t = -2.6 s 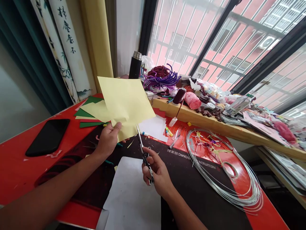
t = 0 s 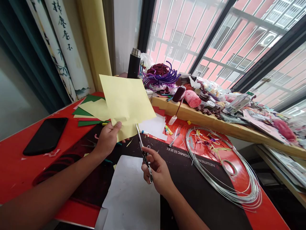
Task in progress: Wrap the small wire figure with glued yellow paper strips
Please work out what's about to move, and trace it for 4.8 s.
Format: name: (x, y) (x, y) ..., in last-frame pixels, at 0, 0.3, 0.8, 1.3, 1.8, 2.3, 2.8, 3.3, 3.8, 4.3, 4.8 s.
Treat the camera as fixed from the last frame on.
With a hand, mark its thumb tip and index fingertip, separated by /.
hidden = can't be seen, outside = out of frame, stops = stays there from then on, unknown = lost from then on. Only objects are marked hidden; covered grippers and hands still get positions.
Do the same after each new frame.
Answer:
large yellow paper sheet: (126, 103) (126, 103) (126, 103) (126, 104) (126, 104) (103, 96) (104, 104) (105, 111) stops
black-handled scissors: (143, 153) (143, 152) (144, 152) (143, 152) (143, 152) (145, 150) (151, 148) (155, 146) (158, 145) stops
small yellow paper strip: hidden hidden hidden hidden hidden (135, 138) (135, 138) (135, 138) (136, 140) (136, 142) (145, 153)
left hand: (123, 121)/(125, 123) (123, 122)/(125, 122) (123, 122)/(125, 123) (124, 122)/(125, 123) (123, 122)/(124, 124) (107, 113)/(105, 111) unknown
right hand: (141, 165)/(141, 149) (140, 164)/(141, 149) (141, 163)/(141, 149) (140, 163)/(141, 149) (139, 164)/(140, 150) (143, 162)/(143, 148) (149, 156)/(148, 145) (152, 151)/(152, 142) (154, 150)/(154, 141) (152, 151)/(153, 142) (155, 149)/(155, 141)

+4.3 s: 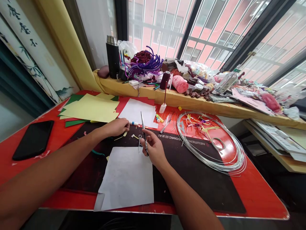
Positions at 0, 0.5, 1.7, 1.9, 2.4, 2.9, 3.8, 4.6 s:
black-handled scissors: (144, 133) (146, 133) (146, 133) (146, 133) (154, 129) (155, 129) (153, 131) (161, 131)
small yellow paper strip: (125, 134) (132, 142) (129, 149) (129, 150) (129, 149) (129, 149) (129, 149) (127, 145)
left hand: (129, 130)/(127, 130) (134, 136)/(134, 136) (130, 141)/(131, 143) (130, 141)/(131, 143) (130, 141)/(130, 144) (130, 142)/(131, 144) (127, 144)/(131, 144) (127, 140)/(132, 140)
right hand: (140, 139)/(141, 131) (142, 137)/(143, 130) (142, 136)/(144, 130) (142, 136)/(144, 130) (151, 131)/(152, 126) (153, 130)/(154, 126) (150, 132)/(151, 128) (159, 138)/(161, 133)

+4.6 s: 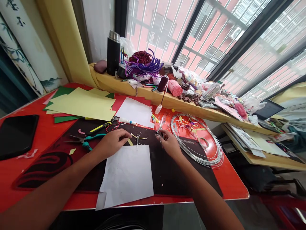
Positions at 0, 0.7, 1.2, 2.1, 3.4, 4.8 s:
small yellow paper strip: (130, 142) (130, 142) (130, 143) (133, 150) (135, 152) (136, 151)
left hand: (128, 138)/(132, 138) (127, 138)/(131, 139) (127, 138)/(131, 139) (129, 144)/(134, 145) (133, 145)/(136, 147) (134, 152)/(132, 150)
right hand: (158, 136)/(159, 132) (156, 139)/(156, 132) (158, 140)/(157, 132) (139, 151)/(139, 150) (143, 153)/(139, 152) (144, 153)/(141, 152)

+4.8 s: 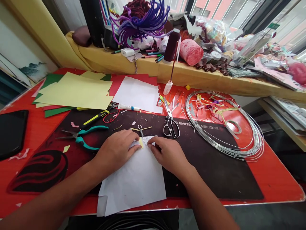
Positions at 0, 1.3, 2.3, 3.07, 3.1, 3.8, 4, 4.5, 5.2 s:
black-handled scissors: (170, 119) (170, 119) (170, 119) (170, 119) (170, 119) (169, 119) (169, 118) (170, 116) (145, 131)
small yellow paper strip: (141, 144) (143, 143) (143, 144) (146, 141) (146, 141) (142, 135) (139, 132) (137, 131) (123, 115)
left hand: (138, 145)/(136, 142) (139, 143)/(140, 139) (139, 140)/(138, 143) (146, 141)/(142, 144) (146, 142)/(142, 144) (141, 134)/(137, 138) (139, 132)/(134, 137) (136, 130)/(133, 134) (121, 114)/(120, 121)
right hand: (151, 145)/(147, 144) (151, 147)/(148, 145) (151, 146)/(147, 144) (150, 141)/(149, 145) (150, 141)/(149, 145) (168, 129)/(168, 124) (166, 130)/(169, 124) (169, 128)/(169, 121) (144, 148)/(144, 130)

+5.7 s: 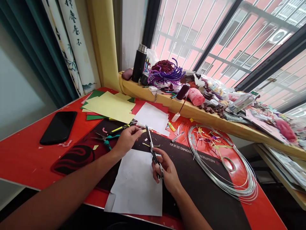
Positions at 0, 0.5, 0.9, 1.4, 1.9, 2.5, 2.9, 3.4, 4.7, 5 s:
black-handled scissors: (153, 151) (152, 153) (152, 153) (152, 154) (152, 153) (153, 154) (169, 150) (176, 143) (178, 146) (178, 146)
small yellow paper strip: (144, 131) (144, 131) (145, 132) (145, 133) (145, 133) (146, 133) (148, 138) (151, 141) (152, 154) (150, 158)
left hand: (144, 130)/(140, 134) (144, 130)/(141, 135) (145, 132)/(142, 136) (145, 132)/(142, 137) (145, 132)/(142, 137) (146, 132)/(142, 137) (149, 137)/(146, 140) (151, 140)/(147, 143) (152, 150)/(150, 153) (148, 153)/(147, 156)
right hand: (155, 163)/(152, 149) (154, 165)/(151, 151) (153, 164)/(151, 151) (152, 164)/(151, 151) (152, 164)/(151, 151) (153, 166)/(151, 151) (165, 154)/(167, 144) (175, 154)/(176, 145) (154, 155)/(152, 158) (159, 152)/(157, 154)

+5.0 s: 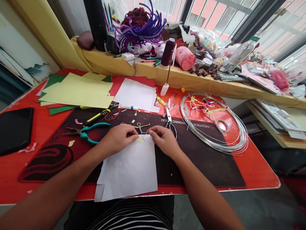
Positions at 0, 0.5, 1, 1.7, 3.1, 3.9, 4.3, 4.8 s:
left hand: (136, 135)/(136, 139) (139, 136)/(138, 137) (138, 136)/(138, 134) (136, 142)/(140, 140) stops
right hand: (148, 131)/(147, 134) (147, 134)/(144, 137) (147, 134)/(144, 136) (148, 133)/(145, 135) (148, 138)/(145, 140) stops

